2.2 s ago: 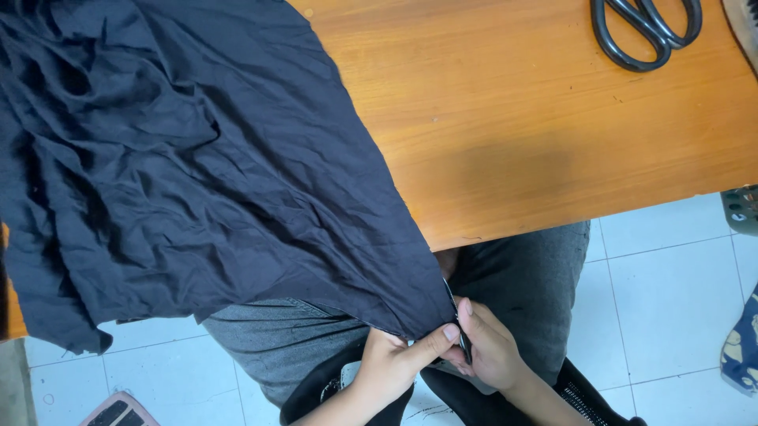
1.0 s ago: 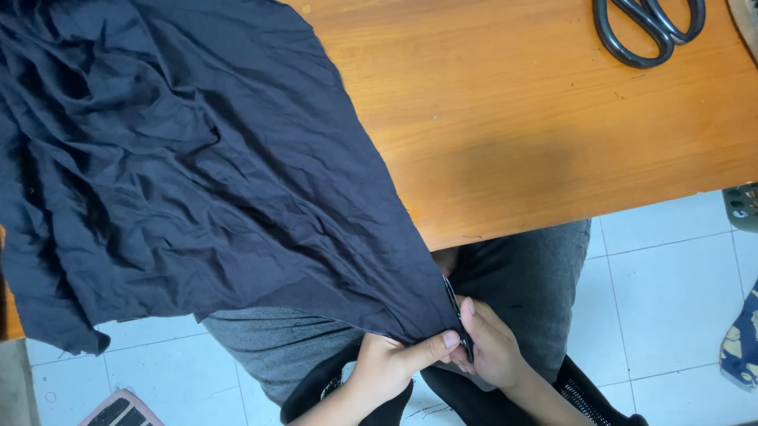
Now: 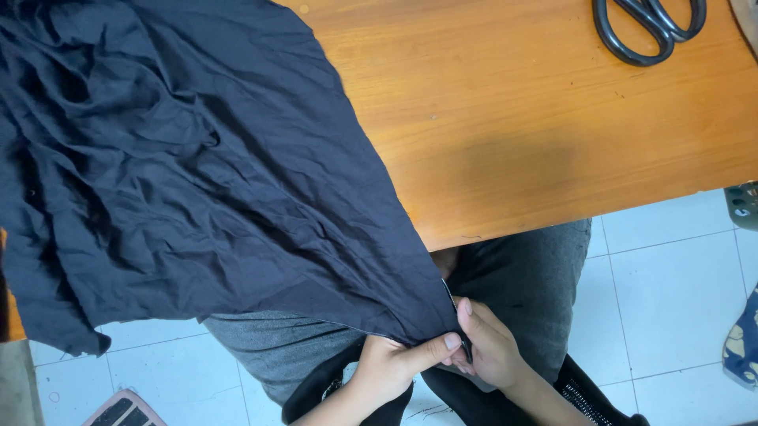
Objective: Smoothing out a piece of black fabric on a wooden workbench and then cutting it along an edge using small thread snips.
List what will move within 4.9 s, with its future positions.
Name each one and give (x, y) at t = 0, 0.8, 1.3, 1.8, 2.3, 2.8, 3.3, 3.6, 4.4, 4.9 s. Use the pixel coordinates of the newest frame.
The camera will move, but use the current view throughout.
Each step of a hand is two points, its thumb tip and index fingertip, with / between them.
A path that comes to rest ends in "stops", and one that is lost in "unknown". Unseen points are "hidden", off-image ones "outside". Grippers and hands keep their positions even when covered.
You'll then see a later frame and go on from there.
left hand: (457, 341)/(458, 351) (458, 339)/(459, 346) (456, 341)/(456, 351) (457, 343)/(455, 356) (457, 343)/(452, 358) (458, 348)/(452, 365) (458, 348)/(451, 364) (457, 349)/(452, 365) (460, 354)/(454, 367) (459, 356)/(455, 368)
right hand: (462, 305)/(448, 356) (462, 298)/(451, 355) (462, 298)/(450, 356) (460, 296)/(433, 339) (459, 297)/(434, 348) (459, 296)/(440, 350) (458, 295)/(422, 334) (456, 295)/(424, 337) (459, 298)/(426, 345) (459, 297)/(438, 351)

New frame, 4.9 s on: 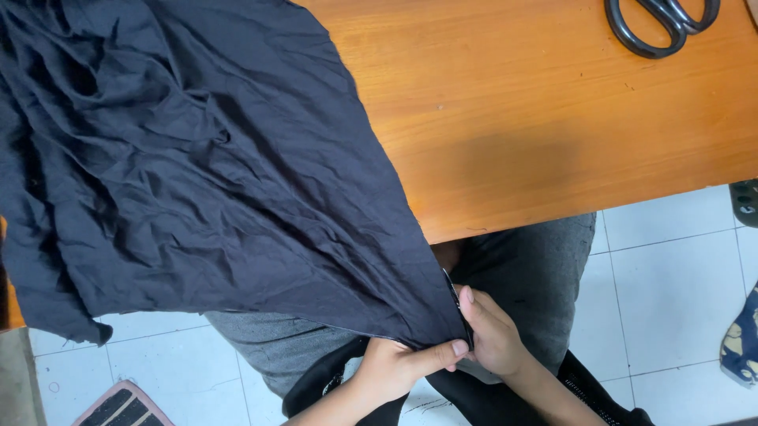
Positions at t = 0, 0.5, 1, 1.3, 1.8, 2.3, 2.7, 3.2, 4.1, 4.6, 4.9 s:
black fabric piece: (207, 164) (211, 168) (212, 171) (213, 171) (212, 168) (219, 171) (223, 174) (223, 172) (221, 171) (224, 177) (224, 179)
small black thread snips: (458, 306) (459, 306) (458, 307) (456, 300) (454, 296) (455, 293) (459, 293) (459, 293) (456, 294) (449, 283) (449, 281)
left hand: (463, 346)/(458, 358) (463, 352)/(455, 372) (466, 353)/(454, 374) (466, 353)/(455, 373) (465, 352)/(454, 372) (469, 356)/(456, 376) (473, 359)/(458, 379) (472, 361)/(459, 378) (472, 361)/(456, 381) (474, 372)/(458, 385) (476, 374)/(460, 386)
right hand: (463, 286)/(441, 340) (461, 284)/(434, 343) (462, 286)/(431, 338) (460, 285)/(431, 332) (459, 284)/(421, 327) (461, 279)/(414, 301) (466, 277)/(420, 303) (466, 278)/(427, 308) (465, 276)/(419, 285) (458, 272)/(408, 282) (459, 271)/(411, 274)

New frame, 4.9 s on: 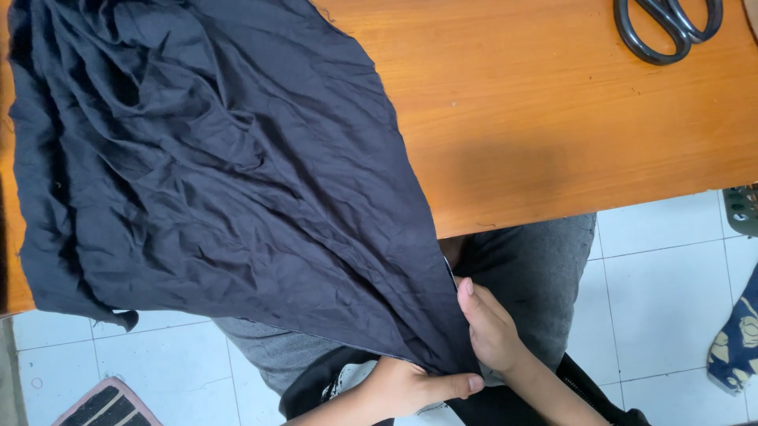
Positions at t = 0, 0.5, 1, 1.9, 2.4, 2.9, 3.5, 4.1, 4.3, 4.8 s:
left hand: (481, 380)/(465, 392) (480, 381)/(465, 392) (480, 383)/(473, 361) (484, 389)/(467, 397) (482, 387)/(474, 380) (485, 388)/(471, 394) (485, 386)/(484, 336) (484, 388)/(482, 335) (485, 388)/(483, 324) (485, 389)/(482, 318)

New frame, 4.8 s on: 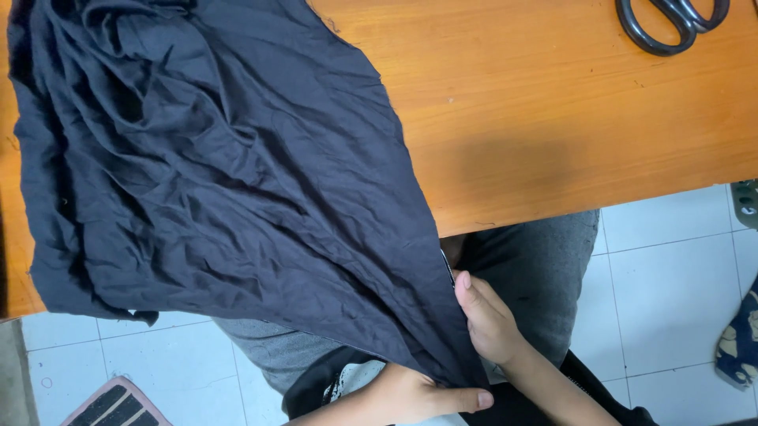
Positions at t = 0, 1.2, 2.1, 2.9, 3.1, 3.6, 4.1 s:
left hand: (489, 392)/(486, 319) (493, 399)/(491, 310) (493, 400)/(496, 315) (497, 401)/(506, 320) (496, 405)/(503, 314) (496, 409)/(500, 312) (496, 408)/(510, 325)
right hand: (462, 271)/(416, 283) (464, 265)/(419, 265) (460, 265)/(412, 265) (462, 265)/(421, 264) (462, 263)/(416, 273) (463, 265)/(419, 268) (460, 263)/(414, 263)

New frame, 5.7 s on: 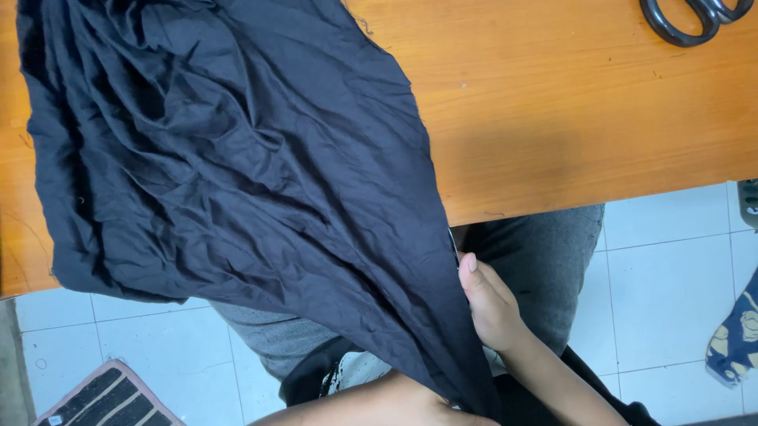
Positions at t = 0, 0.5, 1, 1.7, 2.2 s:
black fabric piece: hidden hidden (247, 137) (266, 80) (258, 88)
small black thread snips: (458, 260) (472, 273) (498, 276) (541, 253) (558, 264)
right hand: (470, 255)/(416, 256) (491, 260)/(432, 271) (451, 289)/(484, 299) (483, 263)/(519, 267) (493, 272)/(534, 277)

